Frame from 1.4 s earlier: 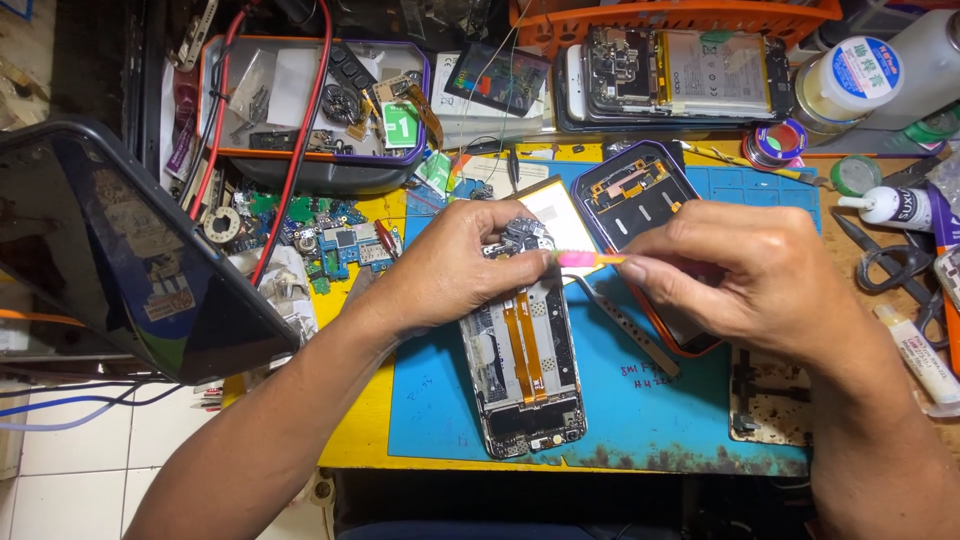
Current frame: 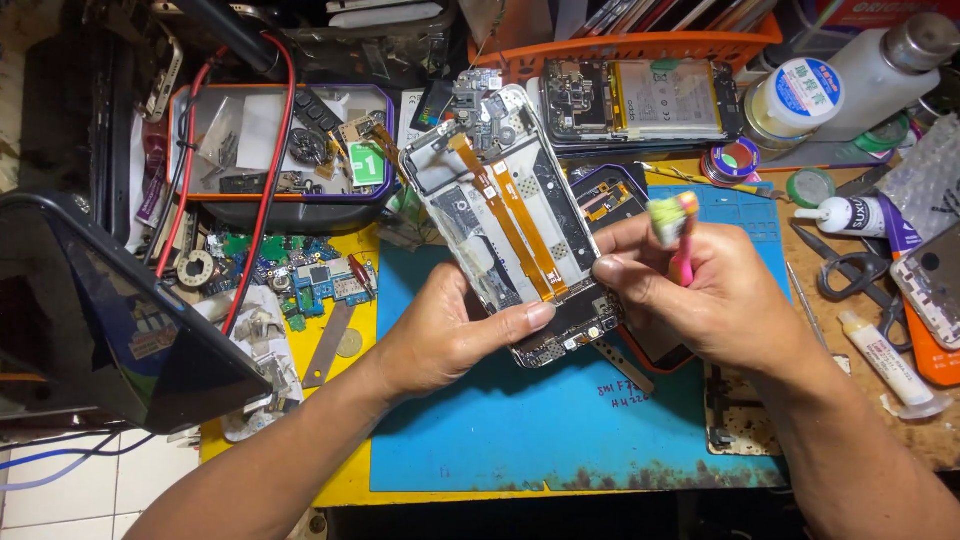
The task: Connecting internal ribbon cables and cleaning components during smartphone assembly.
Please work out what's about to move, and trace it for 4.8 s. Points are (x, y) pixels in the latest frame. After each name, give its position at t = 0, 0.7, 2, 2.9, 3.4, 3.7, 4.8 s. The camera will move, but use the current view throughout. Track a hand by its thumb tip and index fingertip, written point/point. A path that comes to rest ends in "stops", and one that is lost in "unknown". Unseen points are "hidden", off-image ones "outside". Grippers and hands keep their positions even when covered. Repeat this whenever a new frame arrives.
opened smartphone chassis with orange ribbon cables: (509, 225) (478, 207) (492, 213) (491, 209) (482, 207) (478, 202) (464, 193)
pink and yellow toothbrush: (684, 255) (582, 273) (585, 287) (588, 275) (580, 273) (594, 264) (586, 272)
left hand: (547, 315)/(560, 270) (524, 281)/(535, 249) (525, 291)/(536, 256) (522, 286)/(532, 255) (520, 282)/(529, 252) (516, 278)/(526, 244) (509, 268)/(517, 226)
right hand: (605, 276)/(594, 257) (593, 280)/(590, 270) (590, 282)/(603, 283) (594, 269)/(617, 276) (581, 272)/(613, 281) (598, 260)/(618, 271) (586, 270)/(602, 278)

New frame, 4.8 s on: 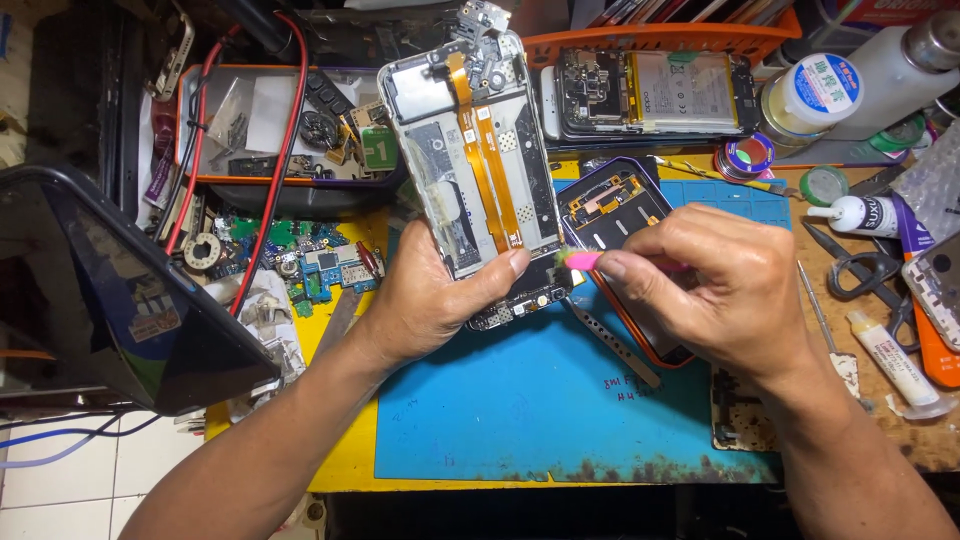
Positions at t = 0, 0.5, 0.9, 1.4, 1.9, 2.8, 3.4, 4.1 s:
pink and yellow toothbrush: (600, 262) (595, 269) (583, 277) (586, 275) (656, 354) (650, 312) (570, 290) (594, 320)
left hand: (522, 256)/(531, 214) (517, 252)/(521, 203) (518, 253)/(524, 207) (516, 251)/(523, 204) (511, 245)/(518, 196) (506, 239)/(508, 193) (519, 253)/(530, 219) (531, 258)/(536, 230)
right hand: (600, 260)/(616, 269) (595, 268)/(622, 273) (584, 278)/(604, 276) (593, 271)/(611, 272) (576, 304)/(568, 276) (571, 317)/(612, 257) (563, 290)/(601, 279) (509, 353)/(550, 333)

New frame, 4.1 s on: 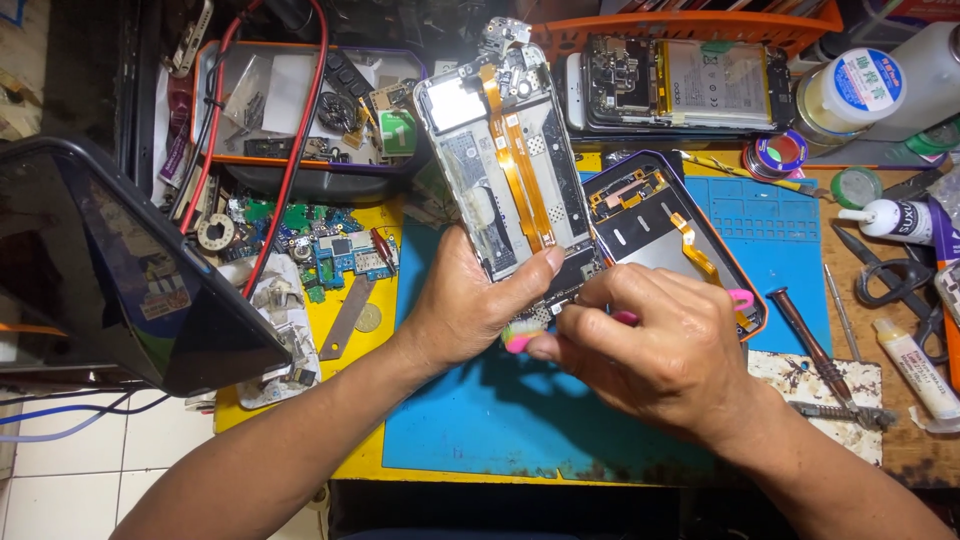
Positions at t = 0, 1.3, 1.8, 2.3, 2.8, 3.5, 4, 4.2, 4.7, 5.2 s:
opened smartphone chassis with orange ribbon cables: (507, 180) (509, 182) (501, 179) (505, 182) (520, 183) (498, 170) (498, 168) (496, 164) (499, 170) (468, 146)
pink and yellow toothbrush: (618, 318) (553, 359) (554, 340) (617, 310) (629, 308) (566, 322) (681, 279) (692, 271) (727, 249) (616, 326)
left hand: (553, 252)/(559, 223) (532, 219)/(555, 196) (520, 213)/(538, 185) (529, 220)/(550, 193) (518, 212)/(556, 188) (529, 219)/(547, 202) (550, 244)/(556, 204) (546, 245)/(554, 207) (547, 250)/(559, 215) (503, 208)/(521, 177)
right hand: (528, 348)/(571, 330) (528, 370)/(573, 340) (558, 343)/(596, 324) (549, 316)/(589, 303) (555, 323)/(598, 307) (558, 329)/(603, 314) (590, 278)/(649, 277) (598, 269)/(657, 271) (642, 232)/(692, 240) (582, 341)/(614, 317)

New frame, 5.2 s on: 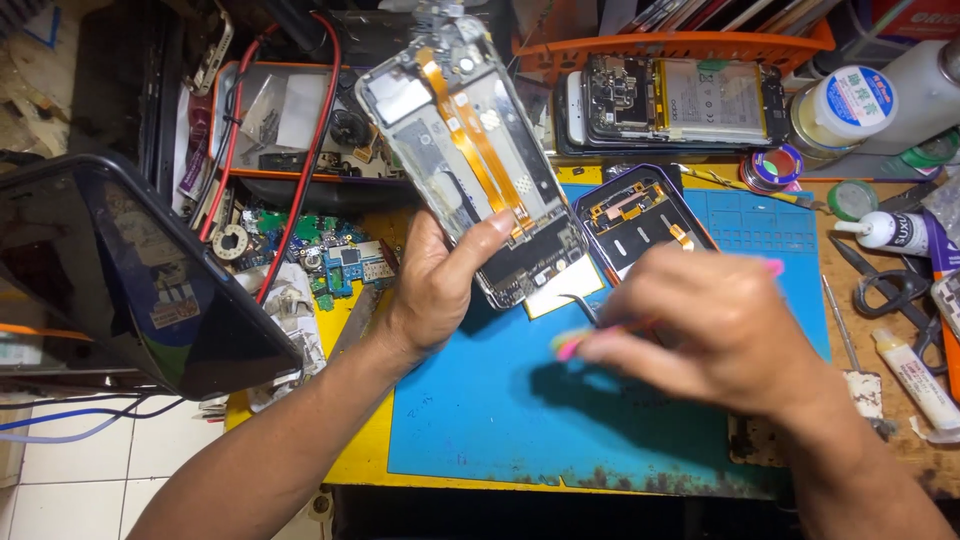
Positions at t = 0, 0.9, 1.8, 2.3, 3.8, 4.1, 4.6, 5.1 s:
opened smartphone chassis with orange ribbon cables: (471, 160) (573, 205) (570, 318) (571, 318) (577, 322) (582, 326) (575, 318) (571, 312)
pink and yellow toothbrush: (612, 332) (638, 312) stops
left hand: (505, 219)/(522, 189) (410, 250)/(561, 202) (577, 298)/(574, 306) (576, 296)/(576, 291) (580, 315)/(563, 319) (588, 319)/(568, 324) (579, 307)/(563, 309) (566, 302)/(570, 304)
right hand: (580, 347)/(611, 324) (708, 207)/(699, 180) (600, 282)/(606, 271) (593, 281)/(598, 264) (589, 287)/(602, 284) (597, 286)/(617, 290) (595, 281)/(595, 259) (596, 305)/(590, 296)

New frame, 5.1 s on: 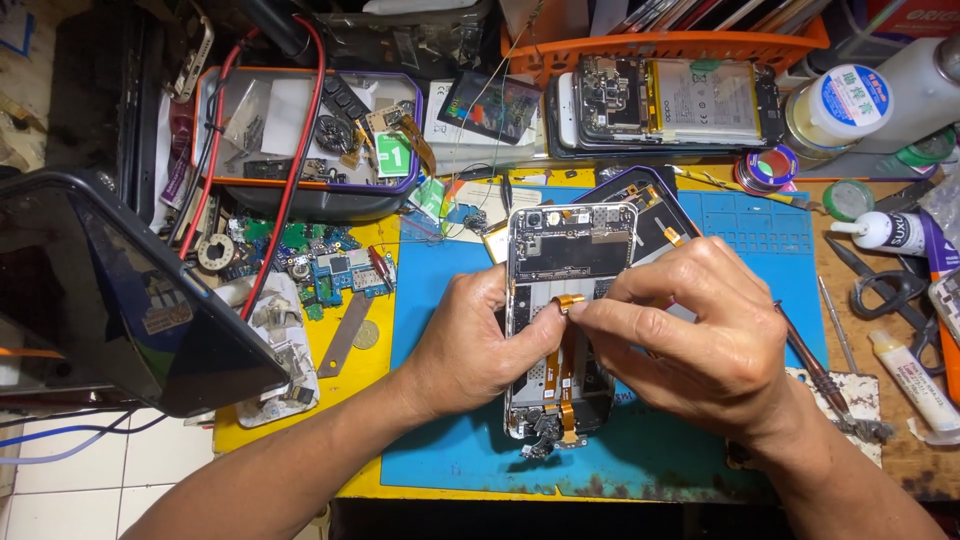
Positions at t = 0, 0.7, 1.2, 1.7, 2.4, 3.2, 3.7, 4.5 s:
opened smartphone chassis with orange ribbon cables: (564, 321) (566, 320) (565, 318) (567, 322) (568, 313) (556, 292) (551, 286) (549, 286)
pink and yellow toothbrush: hidden hidden hidden hidden hidden (631, 325) (631, 325) (776, 215)
left hand: (559, 311)/(563, 312) (557, 310)/(562, 306) (556, 307)/(564, 298) (567, 311)/(559, 311) (566, 285)/(592, 242) (552, 291)/(573, 276) (542, 286)/(575, 271) (530, 292)/(567, 276)
right hand: (589, 317)/(582, 307) (586, 330)/(575, 308) (592, 315)/(573, 308) (581, 304)/(590, 281) (586, 287)/(595, 276) (629, 272)/(637, 252) (686, 282)/(678, 262) (755, 230)/(738, 196)

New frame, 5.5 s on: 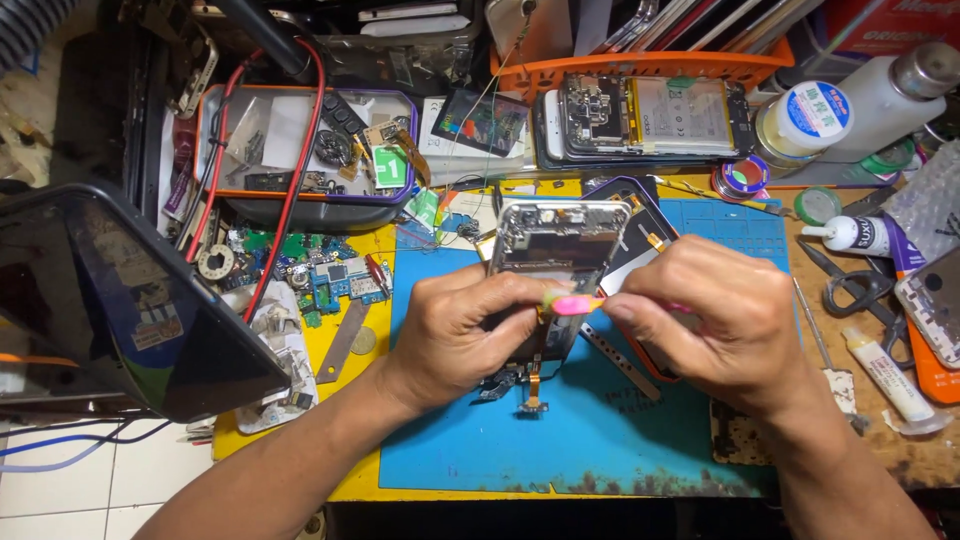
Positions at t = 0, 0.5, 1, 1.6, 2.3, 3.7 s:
opened smartphone chassis with orange ribbon cables: (546, 294) (545, 293) (544, 294) (550, 298) (555, 302) (567, 325)
pink and yellow toothbrush: (603, 303) (596, 310) (594, 309) (657, 362) (653, 352) (676, 286)
left hand: (538, 304)/(563, 289) (534, 298)/(556, 285) (536, 304)/(557, 288) (554, 313)/(566, 290) (556, 318)/(517, 189) (568, 325)/(556, 243)
right hand: (612, 301)/(627, 301) (607, 303)/(624, 307) (604, 303)/(622, 308) (568, 322)/(574, 305) (572, 308)/(573, 296) (592, 295)/(617, 231)

